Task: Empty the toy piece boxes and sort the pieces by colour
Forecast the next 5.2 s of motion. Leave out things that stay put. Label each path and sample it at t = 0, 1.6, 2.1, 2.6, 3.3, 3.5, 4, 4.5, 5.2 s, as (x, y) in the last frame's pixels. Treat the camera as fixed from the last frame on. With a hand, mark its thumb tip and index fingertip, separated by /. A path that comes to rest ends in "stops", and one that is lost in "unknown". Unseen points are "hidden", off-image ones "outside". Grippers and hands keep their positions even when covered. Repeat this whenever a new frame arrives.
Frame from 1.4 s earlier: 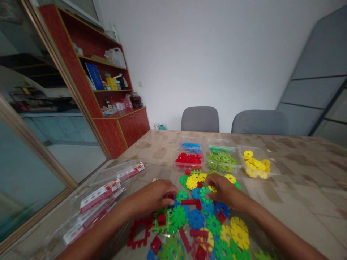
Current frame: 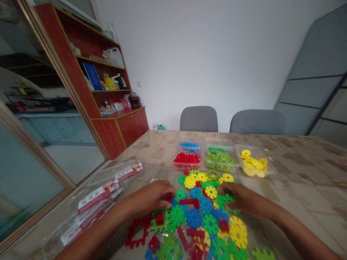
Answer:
lime green lattice gear: (160, 220) (160, 220) (172, 218) (179, 213) (180, 213) (181, 211) (172, 243) (177, 253) (177, 239)
small red cube: (224, 226) (224, 226) (223, 224) (224, 213) stops
left hand: (172, 207)/(174, 205) (168, 214)/(172, 202) (169, 229)/(180, 206) (176, 218)/(186, 208) (179, 239)/(188, 202) (181, 238)/(191, 199) outside/(182, 231) outside/(187, 243) (179, 221)/(192, 209)
right hand: (230, 207)/(222, 196) (264, 257)/(244, 221) (230, 219)/(229, 222) (226, 228)/(227, 234) (221, 239)/(225, 246) (221, 241)/(225, 247) (222, 239)/(225, 246) (221, 244)/(227, 246) unknown

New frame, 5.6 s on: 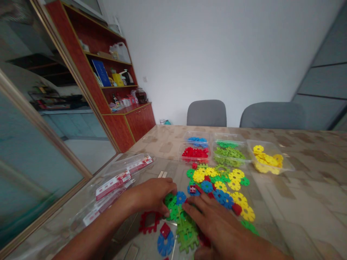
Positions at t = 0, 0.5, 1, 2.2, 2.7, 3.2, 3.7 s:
lime green lattice gear: (187, 228) (187, 226) (182, 233) (187, 216) stops
bunch of lime green gears: hidden hidden hidden hidden hidden (193, 248) (217, 201)
left hand: (166, 218)/(173, 199) (172, 220)/(181, 197) (172, 213)/(182, 196) stops
right hand: (202, 256)/(184, 208) (206, 245)/(191, 216) (195, 244)/(175, 220) outside unknown

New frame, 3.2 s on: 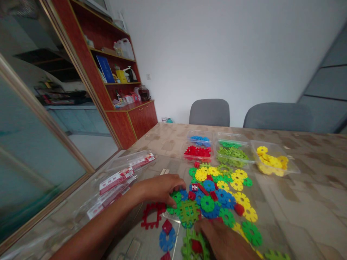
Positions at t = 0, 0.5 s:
bunch of lime green gears: (194, 246) (220, 200)
right hand: (205, 252)/(194, 239) (231, 210)/(220, 196)

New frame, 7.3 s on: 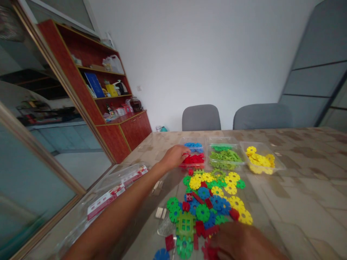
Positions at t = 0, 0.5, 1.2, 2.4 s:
bunch of green snowflake discs: hidden (234, 250) hidden (225, 224)
left hand: (188, 156)/(191, 156) (178, 259)/(179, 241) (179, 229)/(185, 217) (179, 237)/(185, 223)
right hand: (212, 248)/outside outside/(226, 230) unknown

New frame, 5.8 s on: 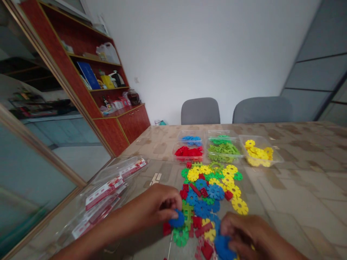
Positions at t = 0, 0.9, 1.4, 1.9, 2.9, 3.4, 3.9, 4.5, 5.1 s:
blue snowflake discs: (177, 219) (222, 232) (223, 229) (228, 254) (219, 200) (190, 139) stops
blue snowflake disc: (224, 247) (224, 255) (224, 255) hidden hidden hidden hidden hidden hidden
left hand: (178, 218)/(177, 218) (226, 247)/(219, 223) (224, 242)/(227, 228) outside/(228, 248) (217, 205)/(221, 197) (193, 137)/(192, 136) (195, 128)/(193, 125) (183, 205)/(187, 197) (181, 219)/(192, 204)
right hand: (223, 245)/(224, 247) (240, 218)/(238, 225) (239, 219)/(238, 223) (236, 213)/(233, 216) (232, 201)/(230, 205) (232, 203)/(228, 205) (235, 196)/(233, 205) (248, 214)/(247, 212) (245, 216)/(241, 207)

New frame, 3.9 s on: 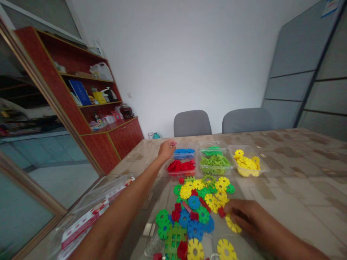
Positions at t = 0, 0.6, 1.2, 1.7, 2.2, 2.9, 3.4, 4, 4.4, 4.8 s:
bunch of yellow snowflake discs: (234, 222) (234, 222) (234, 224) (237, 230) outside outside (234, 259) (198, 252) outside (197, 255)
left hand: (185, 142)/(184, 139) (175, 229)/(179, 219) (173, 248)/(184, 227) (172, 248)/(183, 228) (174, 246)/(183, 228) (174, 246)/(181, 229) (173, 247)/(182, 228) (172, 252)/(181, 232) (171, 253)/(182, 232) (170, 255)/(179, 233)
right hand: (227, 213)/(227, 223) (243, 231)/(243, 229) (240, 234)/(236, 224) (242, 232)/(240, 222) outside outside outside/(228, 248) outside/(189, 237) outside outside/(193, 255)

